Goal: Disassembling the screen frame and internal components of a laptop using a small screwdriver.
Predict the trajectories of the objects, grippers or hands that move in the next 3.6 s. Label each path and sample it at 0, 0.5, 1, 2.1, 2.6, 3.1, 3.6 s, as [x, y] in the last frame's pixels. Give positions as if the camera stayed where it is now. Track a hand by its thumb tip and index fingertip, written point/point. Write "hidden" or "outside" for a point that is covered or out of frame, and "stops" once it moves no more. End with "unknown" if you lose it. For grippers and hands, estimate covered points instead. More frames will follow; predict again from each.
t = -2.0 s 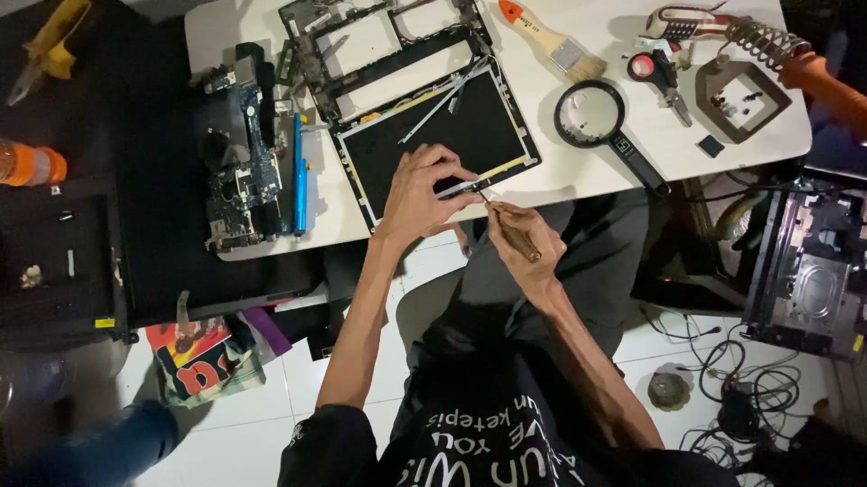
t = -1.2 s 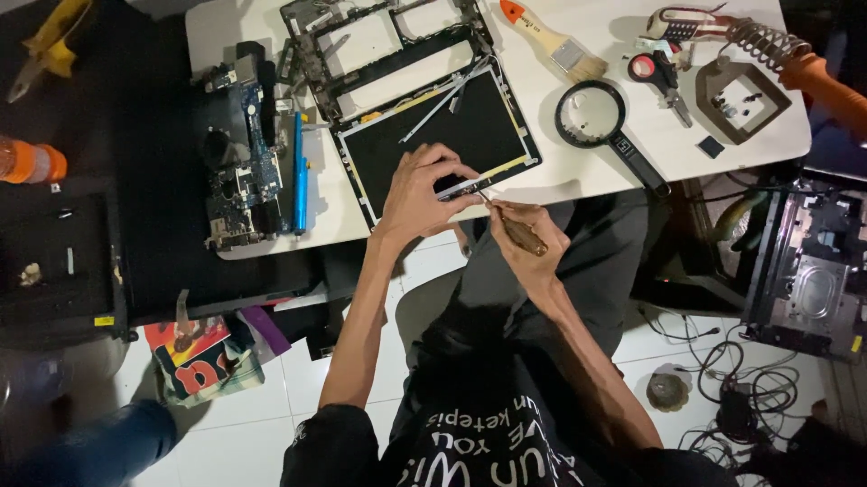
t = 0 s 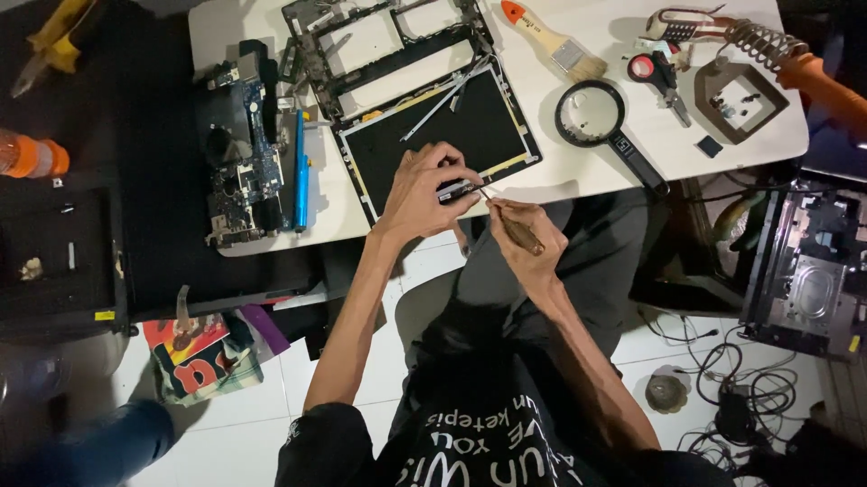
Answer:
right hand: [488, 202]/[502, 206] [489, 200]/[507, 210] [483, 202]/[498, 203] [494, 209]/[499, 207] [497, 207]/[494, 204] [491, 222]/[493, 202] [499, 222]/[502, 203]

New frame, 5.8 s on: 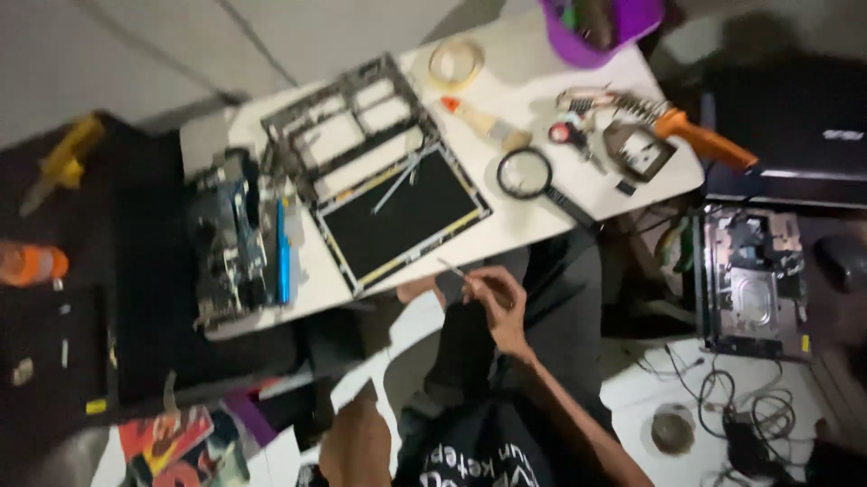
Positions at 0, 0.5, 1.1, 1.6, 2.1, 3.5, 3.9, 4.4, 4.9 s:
small brown-handled screwdriver: [478, 285] [484, 275] [482, 278] [479, 284] [532, 248] [466, 233] [468, 218] [491, 217] [479, 216]
laptop LCD screen panel: [401, 218] [401, 218] [401, 218] [401, 218] [401, 218] [382, 218] [379, 220] [377, 222] [365, 221]
right hand: [472, 281]/[471, 277] [480, 279]/[477, 267] [475, 274]/[473, 270] [473, 281]/[471, 276] [512, 238]/[498, 233] [455, 240]/[468, 215] [455, 223]/[467, 219] [480, 220]/[473, 228] [474, 218]/[470, 229]

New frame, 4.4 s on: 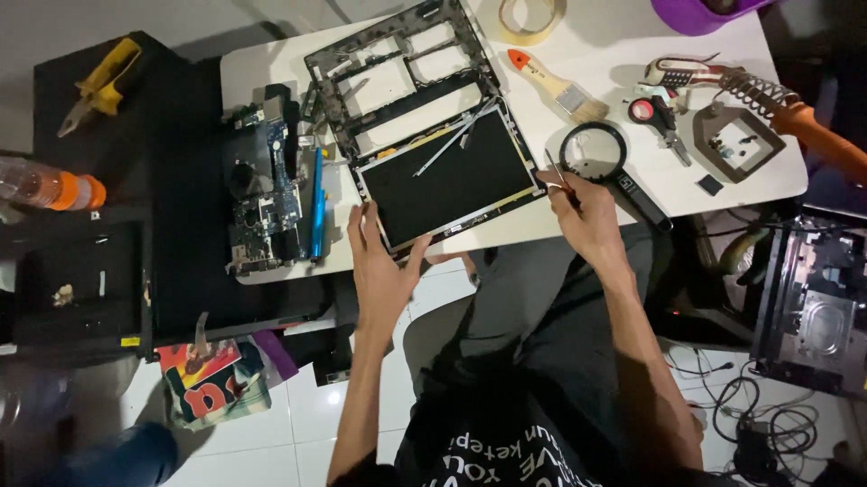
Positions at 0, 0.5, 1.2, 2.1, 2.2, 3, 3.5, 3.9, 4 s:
small brown-handled screwdriver: [565, 187] [553, 184] [556, 178] [563, 133] [561, 125] [548, 147] [521, 165] stops
laptop LCD screen panel: [446, 180] [439, 174] [439, 169] [437, 151] [437, 143] [447, 109] stops
left hand: [431, 238]/[374, 197] [418, 255]/[378, 236] [402, 251]/[369, 229] [398, 202]/[369, 176] [418, 191]/[386, 152] [392, 124]/[382, 127] [387, 121]/[390, 118] stops
right hand: [552, 188]/[542, 195] [547, 186]/[539, 197] [535, 187]/[534, 180] [520, 134]/[538, 129] [519, 125]/[534, 120] [524, 141]/[523, 133] [503, 170]/[511, 160] stops

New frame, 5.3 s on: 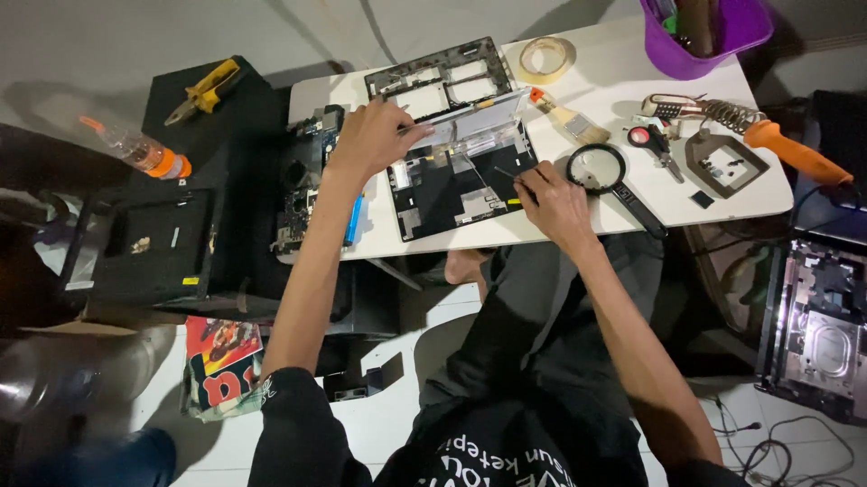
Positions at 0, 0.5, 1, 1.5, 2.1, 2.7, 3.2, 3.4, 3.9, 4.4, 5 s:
small brown-handled screwdriver: [523, 185] [521, 181] [519, 180] [527, 187] [530, 185] [512, 140] [507, 130] [517, 142] [541, 168] [533, 169] [535, 150]
laptop LCD screen panel: [462, 124] [464, 123] [464, 123] [462, 151] [446, 155] [430, 143] [424, 133] [430, 131] [442, 128] [446, 128] [447, 150]
left hand: [424, 122]/[405, 146] [431, 125]/[408, 129] [421, 129]/[411, 129] [422, 159]/[416, 177] [417, 182]/[421, 171] [414, 151]/[398, 145] [408, 140]/[388, 140] [406, 138]/[389, 140] [409, 140]/[392, 141] [402, 144]/[389, 142] [403, 168]/[398, 161]
right hand: [518, 183]/[523, 181] [522, 181]/[522, 175] [521, 180]/[523, 176] [516, 184]/[531, 191] [509, 166]/[509, 159] [492, 135]/[480, 122] [486, 114]/[479, 98] [502, 122]/[496, 119] [538, 141]/[525, 131] [523, 149]/[511, 142] [513, 148]/[505, 130]

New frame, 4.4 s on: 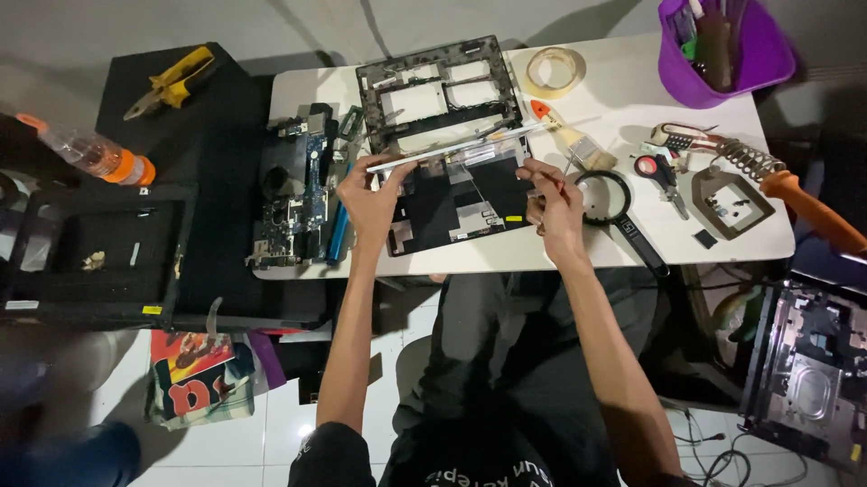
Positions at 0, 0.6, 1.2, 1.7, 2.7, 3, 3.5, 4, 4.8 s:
small brown-handled screwdriver: [549, 196] [553, 177] [555, 192] [562, 187] [556, 103] [555, 81] [570, 133] [582, 188] [568, 185]
laptop LCD screen panel: [461, 147] [460, 172] [459, 180] [464, 179] [454, 133] [456, 119] [464, 148] [466, 189] [465, 188]
left hand: [411, 162]/[397, 159] [412, 189]/[407, 183] [408, 222]/[375, 185] [410, 220]/[400, 189] [387, 157]/[376, 157] [391, 148]/[375, 144] [394, 178]/[393, 173] [398, 238]/[410, 221] [402, 235]/[394, 209]
right hand: [540, 174]/[527, 164] [529, 172]/[523, 153] [541, 189]/[523, 169] [528, 199]/[531, 172] [529, 116]/[541, 112] [526, 98]/[542, 92] [530, 139]/[539, 128] [552, 192]/[552, 186] [540, 195]/[542, 179]

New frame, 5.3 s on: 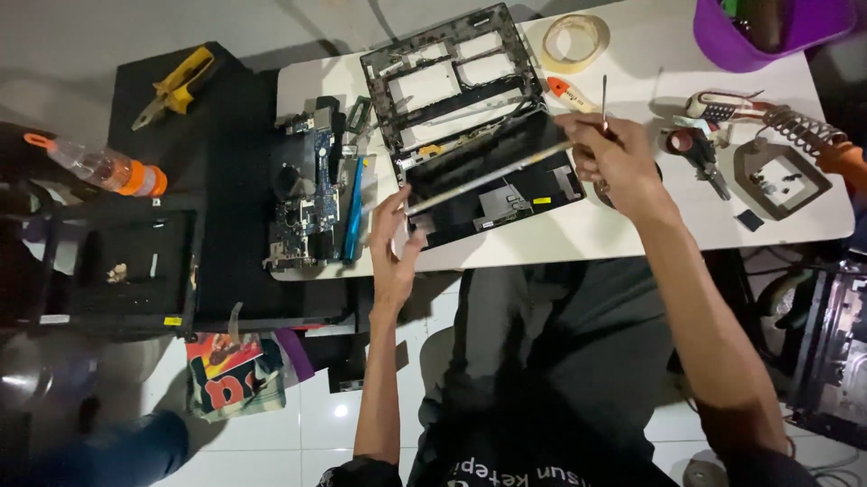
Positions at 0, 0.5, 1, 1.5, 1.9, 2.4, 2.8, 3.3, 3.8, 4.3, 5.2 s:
small brown-handled screwdriver: [604, 124] [609, 74] [611, 55] [557, 119] [556, 134] [571, 163] [558, 151] [562, 111] [554, 105] [555, 112] [557, 104]
laptop LCD screen panel: [485, 160] [498, 124] [508, 102] [500, 92] [504, 109] [513, 144] [511, 133] [508, 106] [501, 102] stops
left hand: [421, 225]/[408, 188] [445, 153]/[438, 124] [461, 117]/[454, 115] [451, 113]/[447, 109] [458, 136]/[459, 125] [472, 169]/[472, 162] [473, 155]/[468, 152] [463, 118]/[457, 121] [464, 120]/[460, 111] [468, 115]/[458, 120] [465, 112]/[456, 124]
right hand: [569, 126]/[558, 121] [574, 65]/[564, 89] [589, 38]/[570, 55] [534, 99]/[522, 88] [517, 117]/[517, 110] [528, 148]/[532, 158] [530, 138]/[529, 145] [529, 105]/[527, 103] [518, 101]/[520, 103] [520, 105]/[521, 105] [519, 98]/[529, 104]

